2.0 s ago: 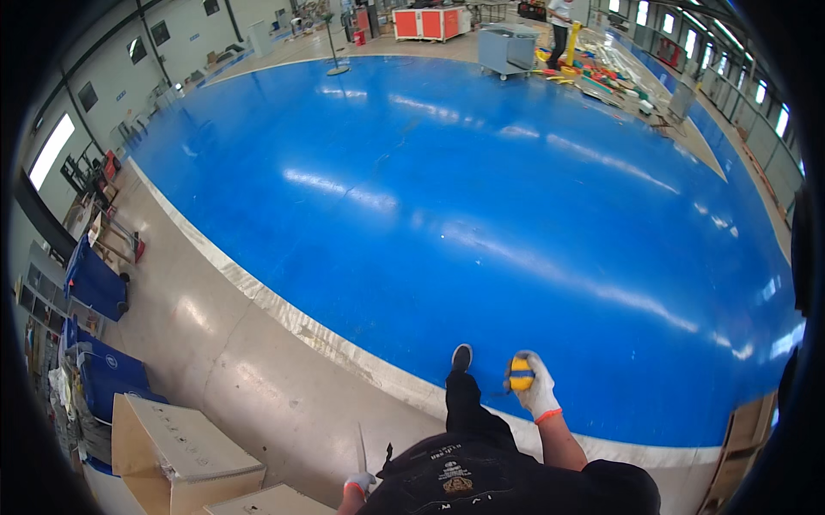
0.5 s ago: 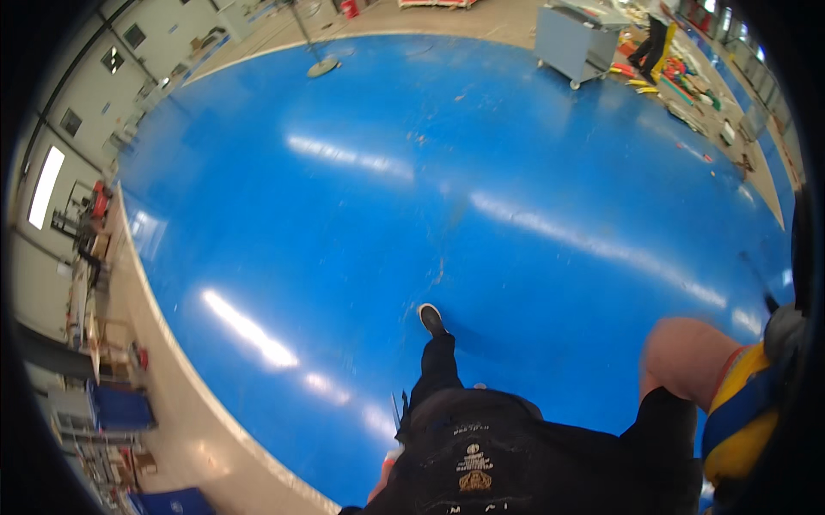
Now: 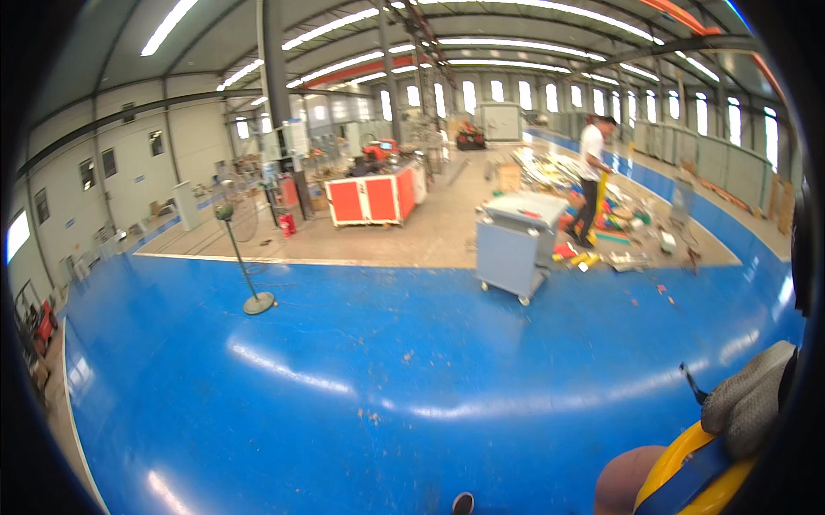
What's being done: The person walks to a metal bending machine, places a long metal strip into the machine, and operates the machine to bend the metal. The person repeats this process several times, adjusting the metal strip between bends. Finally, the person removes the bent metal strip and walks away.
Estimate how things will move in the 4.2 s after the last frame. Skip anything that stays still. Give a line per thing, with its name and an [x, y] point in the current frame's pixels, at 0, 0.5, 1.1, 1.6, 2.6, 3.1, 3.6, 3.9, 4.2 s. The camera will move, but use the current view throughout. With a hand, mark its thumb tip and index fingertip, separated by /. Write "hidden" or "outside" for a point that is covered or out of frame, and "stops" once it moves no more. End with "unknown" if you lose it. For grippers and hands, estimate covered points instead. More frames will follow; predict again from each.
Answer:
yellow and blue tape measure: [690, 479] [406, 211] [349, 172] [359, 209] [353, 195] [355, 181] [367, 171] stops
long shiny metal strip with holes: hidden hidden [311, 361] [315, 297] [317, 238] [318, 217] [321, 161] stops
left hand: outside [355, 438]/[354, 445] [317, 364]/[317, 372] [322, 297]/[321, 302] [322, 240]/[320, 243] [322, 218]/[320, 220] [326, 165]/[324, 165] [321, 149]/[321, 149] [316, 149]/[318, 150]
right hand: [678, 487]/[701, 448] [429, 218]/[427, 199] [360, 171]/[357, 161] [361, 207]/[357, 211] [356, 194]/[354, 196] [354, 182]/[359, 183] [366, 174]/[370, 171] [367, 171]/[371, 168] [374, 166]/[377, 165]

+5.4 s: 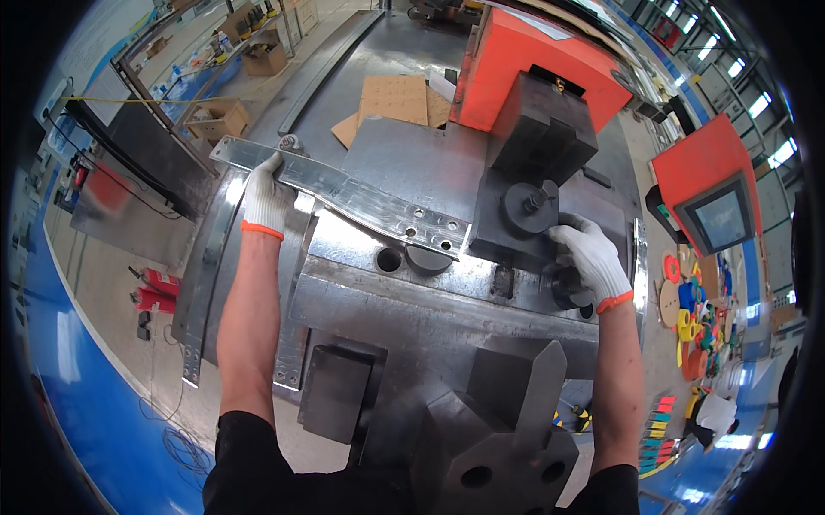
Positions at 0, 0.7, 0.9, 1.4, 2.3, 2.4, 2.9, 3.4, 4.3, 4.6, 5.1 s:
long shiny metal strip with holes: [342, 193] [373, 173] [387, 161] [346, 148] [333, 219] [333, 218] [347, 219] [353, 212] stops
left hand: [276, 150]/[287, 146] [326, 112]/[333, 114] [346, 98]/[350, 109] [286, 109]/[295, 108] [258, 279]/[278, 261] [242, 301]/[254, 270] [296, 348]/[262, 312] [259, 318]/[234, 285] [496, 183]/[481, 194] [503, 181]/[486, 194] [509, 188]/[481, 198]
right hand: [554, 232]/[555, 222] [555, 230]/[557, 219] [556, 231]/[560, 219] [549, 236]/[565, 212] [518, 253]/[568, 205] [517, 253]/[567, 204] [519, 250]/[567, 202] [561, 228]/[555, 215] [563, 244]/[552, 222] [563, 241]/[551, 220] [541, 201]/[541, 213]

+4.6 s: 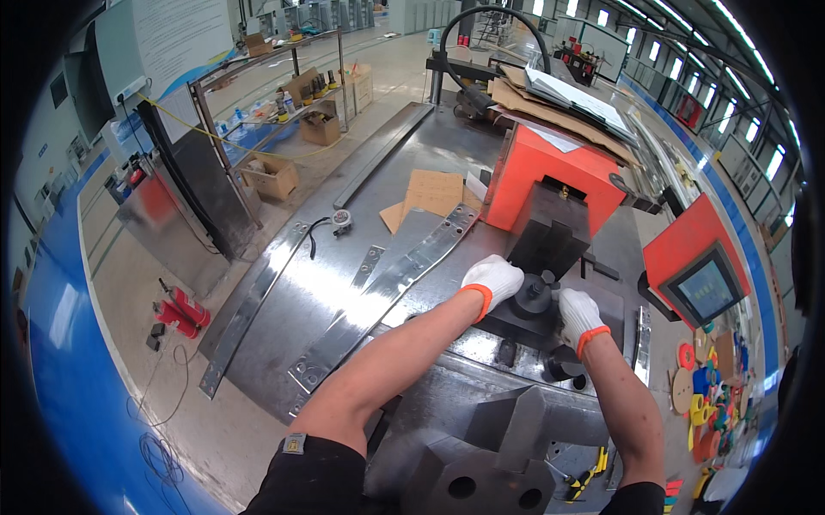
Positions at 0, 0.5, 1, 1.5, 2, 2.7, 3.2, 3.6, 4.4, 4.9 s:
left hand: [517, 272]/[502, 283] [520, 277]/[498, 285] [523, 273]/[503, 281] [511, 268]/[498, 279] [508, 270]/[491, 277] [352, 344]/[342, 293] [304, 316]/[305, 293] [271, 320]/[278, 297] [266, 274]/[283, 252] [278, 264]/[296, 241]
right hand: [564, 325]/[555, 307] [546, 290]/[547, 300] [540, 304]/[547, 290] [557, 280]/[552, 296] [552, 285]/[559, 300] [562, 298]/[556, 291] [558, 294]/[556, 292] [559, 286]/[568, 296] [558, 292]/[568, 298] [564, 284]/[564, 298]

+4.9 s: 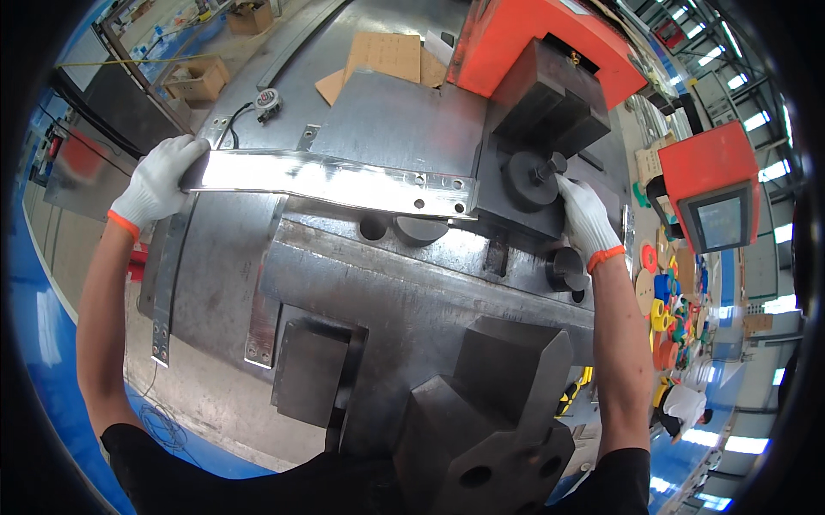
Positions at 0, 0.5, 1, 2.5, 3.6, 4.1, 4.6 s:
long shiny metal strip with holes: [320, 179] [318, 186] [411, 186] [410, 196] [397, 192] stops
left hand: [184, 182]/[201, 145] [186, 194]/[201, 160] [279, 142]/[305, 123] [348, 192]/[370, 147] [272, 225]/[244, 206] stops
right hand: [555, 169]/[550, 184] [554, 171]/[557, 190] [553, 171]/[554, 194] [537, 275]/[572, 215] [712, 232]/[734, 234] [711, 231]/[734, 237] [704, 241]/[732, 239]

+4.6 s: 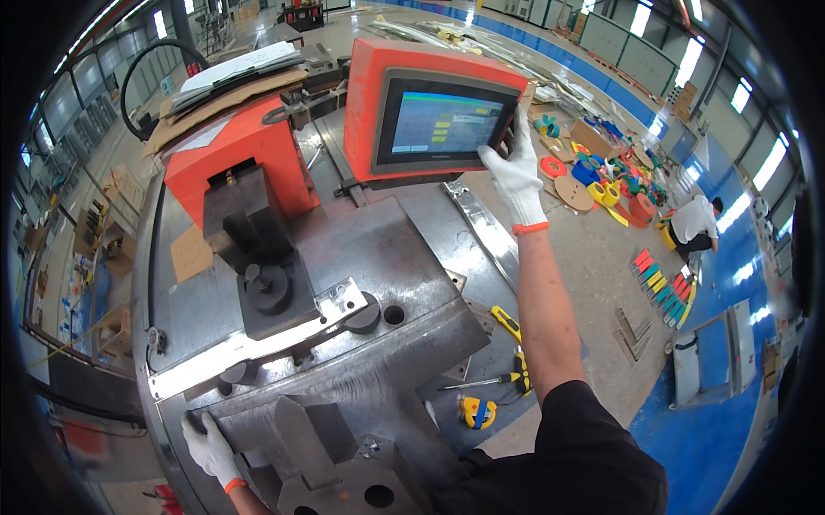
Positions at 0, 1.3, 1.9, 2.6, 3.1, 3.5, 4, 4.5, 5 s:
left hand: [202, 414]/[184, 412] [196, 375]/[197, 345] [197, 377]/[199, 349] [206, 376]/[206, 344] stops
right hand: [482, 147]/[517, 105] [320, 317]/[331, 281] [322, 316]/[335, 290] [347, 331]/[335, 277] [343, 330]/[334, 280] [344, 330]/[335, 280] [355, 339]/[332, 280] [359, 332]/[350, 277] [356, 329]/[352, 276]

